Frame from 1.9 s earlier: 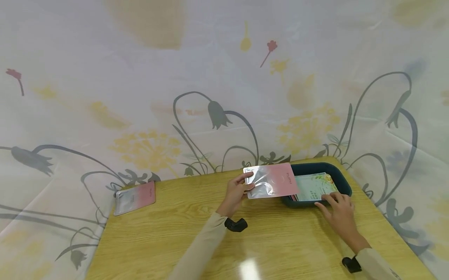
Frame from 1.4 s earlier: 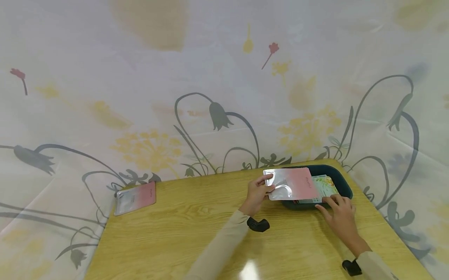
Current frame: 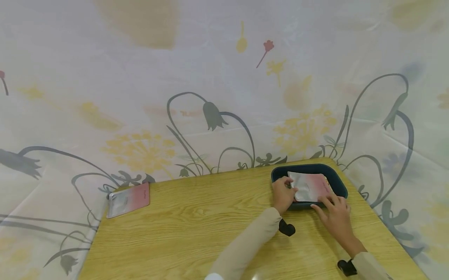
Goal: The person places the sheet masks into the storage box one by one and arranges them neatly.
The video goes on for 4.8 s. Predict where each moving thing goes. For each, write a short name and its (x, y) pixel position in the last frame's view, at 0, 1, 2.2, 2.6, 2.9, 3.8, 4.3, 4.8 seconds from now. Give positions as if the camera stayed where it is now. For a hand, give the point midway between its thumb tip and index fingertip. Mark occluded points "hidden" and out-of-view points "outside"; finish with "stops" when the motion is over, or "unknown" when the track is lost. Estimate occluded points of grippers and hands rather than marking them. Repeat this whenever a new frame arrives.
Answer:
left hand: (297, 184) (273, 178) (211, 185) (194, 185) (171, 184) (127, 189) (113, 199) (120, 201)

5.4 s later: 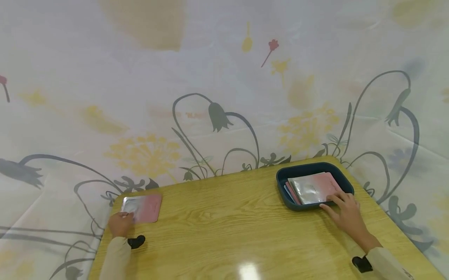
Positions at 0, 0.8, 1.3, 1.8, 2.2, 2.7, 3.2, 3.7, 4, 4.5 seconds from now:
pink and silver sheet mask packet: (141, 209) (160, 218) (173, 223) (189, 235) (200, 226) (216, 217) (233, 205) (246, 194) (255, 190) (267, 187)
left hand: (133, 214) (147, 208) (162, 216) (179, 225) (188, 220) (200, 210) (215, 200) (227, 190) (236, 187) (246, 183)

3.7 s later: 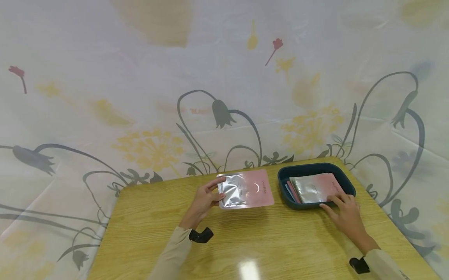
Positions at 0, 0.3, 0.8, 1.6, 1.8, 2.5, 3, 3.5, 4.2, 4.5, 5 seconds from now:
pink and silver sheet mask packet: (246, 190) (254, 187) (266, 184) (280, 181) (283, 179) (298, 179) (306, 178) (311, 177) (318, 186) stops
left hand: (228, 186) (236, 183) (247, 180) (262, 177) (265, 176) (279, 175) (288, 174) (296, 174) (307, 184) (306, 186) (301, 188)

